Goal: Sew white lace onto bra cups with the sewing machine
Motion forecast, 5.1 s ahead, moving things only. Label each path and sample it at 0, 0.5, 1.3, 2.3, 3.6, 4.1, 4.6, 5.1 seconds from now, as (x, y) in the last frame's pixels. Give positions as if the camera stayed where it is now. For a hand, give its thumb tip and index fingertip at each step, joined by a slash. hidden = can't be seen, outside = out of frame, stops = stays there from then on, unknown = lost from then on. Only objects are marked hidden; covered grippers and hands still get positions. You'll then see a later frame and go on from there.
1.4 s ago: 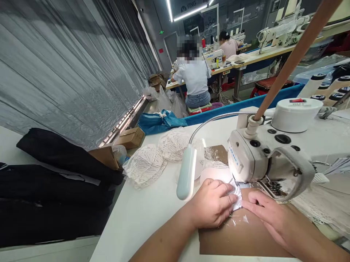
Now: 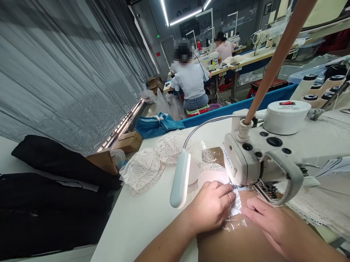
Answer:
bra cup with white lace: (215, 185) (215, 181) (212, 175) (218, 195) (213, 201) (223, 231) (229, 257) outside
left hand: (232, 207)/(237, 196) (231, 204)/(238, 195) (230, 200)/(232, 189) (238, 211)/(239, 197) (222, 214)/(231, 214) (223, 218)/(215, 185) (233, 233)/(231, 219) (238, 247)/(237, 232)
right hand: (265, 219)/(243, 215) (265, 209)/(240, 195) (261, 209)/(240, 199) (261, 220)/(244, 217) unknown

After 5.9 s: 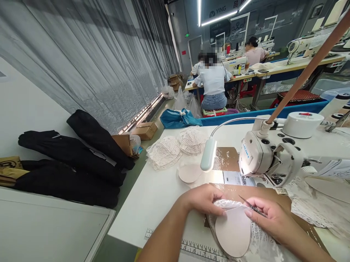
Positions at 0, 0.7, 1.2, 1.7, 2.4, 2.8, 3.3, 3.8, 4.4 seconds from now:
bra cup with white lace: (235, 229) (232, 225) (233, 228) (234, 231) (235, 233) (235, 229) (237, 231) (237, 233) (238, 236)
metal thread snips: (253, 207) (252, 206) (254, 209) (252, 211) (248, 209) (248, 209) (250, 210) (249, 210) (244, 206)
left hand: (228, 220)/(225, 210) (241, 214)/(239, 205) (242, 212)/(241, 210) (244, 216)/(235, 216) (246, 221)/(233, 217) (237, 215)/(234, 210) (242, 215)/(239, 214) (244, 219)/(232, 217) (245, 219)/(236, 215)
right hand: (243, 207)/(242, 215) (242, 206)/(248, 217) (248, 211)/(239, 206) (244, 209)/(241, 214) (240, 209)/(238, 211) (241, 211)/(241, 213) (242, 210)/(239, 213) (242, 210)/(239, 213) (237, 207)/(233, 200)

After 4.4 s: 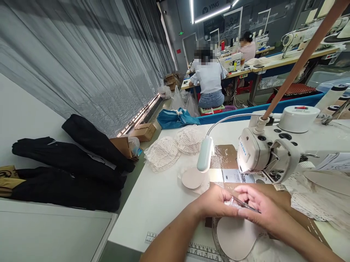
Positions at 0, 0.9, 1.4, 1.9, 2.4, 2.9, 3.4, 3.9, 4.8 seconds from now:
bra cup with white lace: (240, 235) (244, 237) (242, 232) (239, 230) (241, 232) (241, 221) (238, 207) (238, 202) (236, 201)
metal thread snips: (244, 205) (252, 206) (250, 197) (251, 209) (247, 208) (253, 202) (261, 199) (253, 198) (252, 200)
left hand: (245, 218)/(236, 214) (245, 222)/(239, 218) (240, 211)/(241, 212) (240, 210)/(239, 211) (244, 214)/(237, 218) (234, 201)/(233, 188) (234, 186)/(237, 181) (229, 180)/(239, 180) (238, 192)/(244, 183)
right hand: (237, 206)/(233, 199) (239, 206)/(244, 217) (247, 196)/(240, 198) (245, 210)/(241, 213) (240, 206)/(240, 214) (244, 198)/(255, 207) (257, 201)/(250, 200) (257, 199)/(241, 189) (265, 201)/(243, 186)

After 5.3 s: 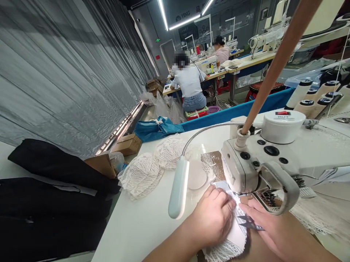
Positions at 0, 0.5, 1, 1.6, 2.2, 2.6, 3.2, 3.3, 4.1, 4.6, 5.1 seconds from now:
bra cup with white lace: (230, 230) (226, 224) (225, 222) (226, 232) outside outside outside stops
bra cup with white lace: (196, 176) (196, 176) (196, 176) (196, 176) (203, 192) (204, 195) (217, 227) (217, 228) (219, 251) (221, 258) (222, 259)
metal thread snips: (250, 223) (248, 221) (249, 223) (252, 219) (248, 226) outside (247, 221) (240, 220) (235, 216) (235, 229) (234, 227)
left hand: (233, 216)/(236, 204) (231, 208)/(234, 201) (231, 209)/(235, 203) (226, 223)/(231, 209) (197, 211)/(200, 207) (203, 197)/(201, 191) (208, 226)/(210, 210) (207, 228)/(210, 211) (229, 241)/(228, 231) (232, 241)/(228, 234) (227, 247)/(227, 231)
right hand: (261, 220)/(239, 206) (259, 218)/(236, 201) (258, 219)/(236, 204) (256, 221)/(235, 208) (241, 226)/(229, 209) (255, 261)/outside (232, 226)/(227, 213) (226, 225)/(224, 222) (235, 217)/(229, 217) (228, 231)/(225, 232) (226, 227)/(225, 224)

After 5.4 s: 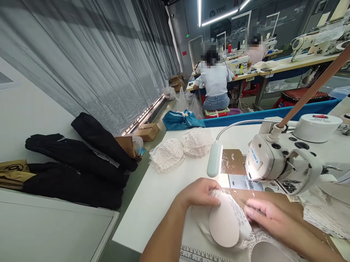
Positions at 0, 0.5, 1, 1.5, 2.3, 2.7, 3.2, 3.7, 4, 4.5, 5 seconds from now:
bra cup with white lace: (225, 221) (231, 226) (228, 221) (231, 225) (233, 225) (234, 225) (234, 228) (234, 229) (240, 215) (245, 208) (242, 205)
metal thread snips: (252, 208) (253, 202) (244, 200) (242, 198) (242, 200) (242, 200) (243, 204) (244, 204) (261, 200) (263, 205) (264, 202)
left hand: (222, 208)/(223, 197) (238, 211)/(237, 202) (240, 203)/(237, 201) (246, 208)/(244, 206) (239, 204)/(238, 201) (241, 206)/(238, 203) (244, 210)/(236, 210) (244, 210)/(242, 208) (227, 187)/(224, 188) (254, 216)/(251, 198) (245, 209)/(250, 189)
right hand: (244, 204)/(250, 218) (242, 200)/(244, 209) (247, 202)/(238, 199) (244, 200)/(238, 200) (247, 204)/(240, 203) (243, 202)/(239, 207) (241, 204)/(236, 206) (241, 204)/(244, 203) (255, 199)/(254, 202) (266, 207)/(250, 197) (271, 203)/(257, 194)

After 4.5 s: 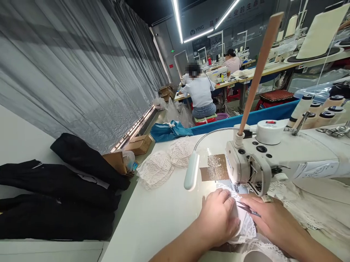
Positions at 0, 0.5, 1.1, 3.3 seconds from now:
bra cup with white lace: (235, 215) (233, 212) (231, 207) (157, 175)
metal thread snips: (249, 210) (250, 206) (248, 212) (187, 174)
left hand: (241, 223)/(237, 204) (232, 217)/(236, 195) (228, 209)/(235, 191) (146, 179)/(150, 178)
right hand: (251, 211)/(237, 203) (256, 206)/(243, 199) (256, 213)/(240, 202) (182, 179)/(178, 169)

